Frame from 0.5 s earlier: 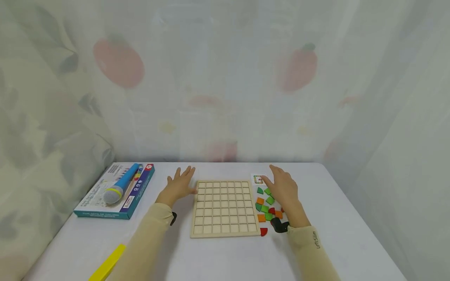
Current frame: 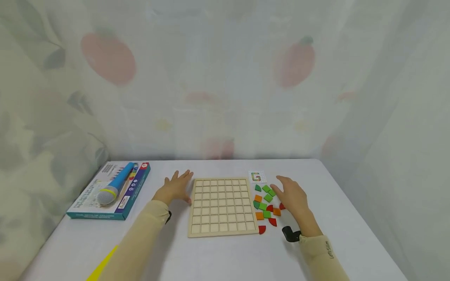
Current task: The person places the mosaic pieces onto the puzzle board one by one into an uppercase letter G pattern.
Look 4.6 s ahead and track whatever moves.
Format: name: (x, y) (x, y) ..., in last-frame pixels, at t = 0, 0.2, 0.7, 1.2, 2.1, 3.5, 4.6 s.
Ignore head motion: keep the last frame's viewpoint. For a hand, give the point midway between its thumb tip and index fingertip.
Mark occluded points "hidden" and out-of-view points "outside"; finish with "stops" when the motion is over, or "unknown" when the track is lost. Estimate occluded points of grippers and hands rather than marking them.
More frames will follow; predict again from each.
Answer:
dark green quarter-circle tile: (257, 205) (257, 205) (257, 205) (257, 205) (256, 203) (226, 186) (206, 187)
right hand: (269, 183) (266, 189) (257, 196) (254, 200) (250, 205) (219, 189) (200, 190)

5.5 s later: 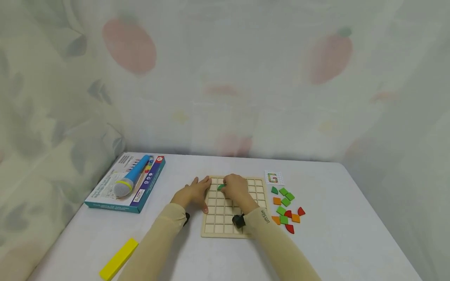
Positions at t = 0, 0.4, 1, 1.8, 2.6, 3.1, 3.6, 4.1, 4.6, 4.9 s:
light green square tile: (283, 191) (283, 191) (283, 191) (282, 190) (282, 191) (277, 185) (247, 174) (231, 182) (227, 185) (227, 187)
right hand: (217, 188) (217, 185) (232, 181) (280, 189) (278, 193) (272, 187) (242, 177) (226, 182) (223, 189) (223, 189)

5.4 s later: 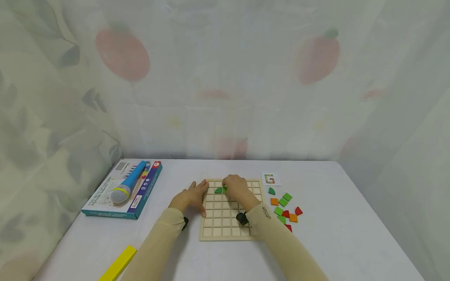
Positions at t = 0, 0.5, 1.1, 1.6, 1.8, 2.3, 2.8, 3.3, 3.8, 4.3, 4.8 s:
orange square tile: (274, 201) (274, 201) (274, 201) (274, 201) (274, 200) (272, 195) (252, 190) (237, 188) (233, 190) stops
right hand: (219, 190) (230, 187) (259, 193) (266, 203) (267, 204) (265, 198) (245, 192) (230, 191) (226, 192) stops

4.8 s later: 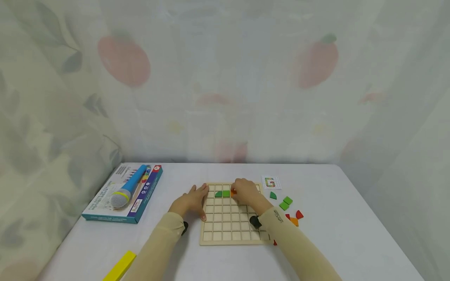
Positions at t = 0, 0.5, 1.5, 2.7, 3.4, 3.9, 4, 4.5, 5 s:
dark green quarter-circle tile: (273, 195) (273, 195) (271, 193) (272, 194) (262, 187) (241, 191) stops
right hand: (226, 196) (225, 194) (262, 194) (267, 197) (255, 190) (234, 193) stops

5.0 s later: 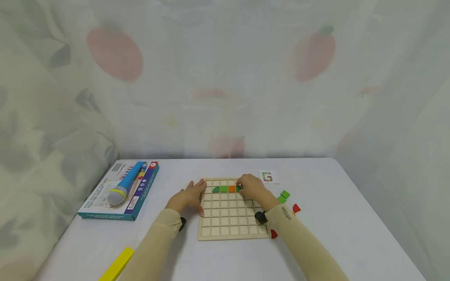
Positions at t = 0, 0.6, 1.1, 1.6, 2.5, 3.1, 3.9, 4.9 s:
light green square tile: (285, 194) (285, 194) (285, 194) (285, 194) (274, 185) (226, 187) (216, 195) (216, 196)
right hand: (233, 189) (248, 187) (276, 191) (279, 195) (268, 187) (220, 189) (209, 197) (210, 197)

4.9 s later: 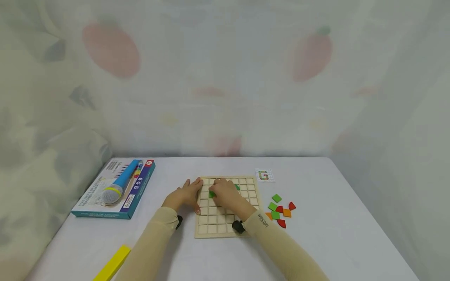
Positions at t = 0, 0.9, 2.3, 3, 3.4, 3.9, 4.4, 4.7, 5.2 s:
orange square tile: (287, 213) hidden (284, 204) (230, 193) (217, 196) (213, 200) stops
right hand: (207, 195) (252, 190) (279, 205) (224, 194) (211, 199) (207, 203) (206, 203) (206, 203) (218, 193)

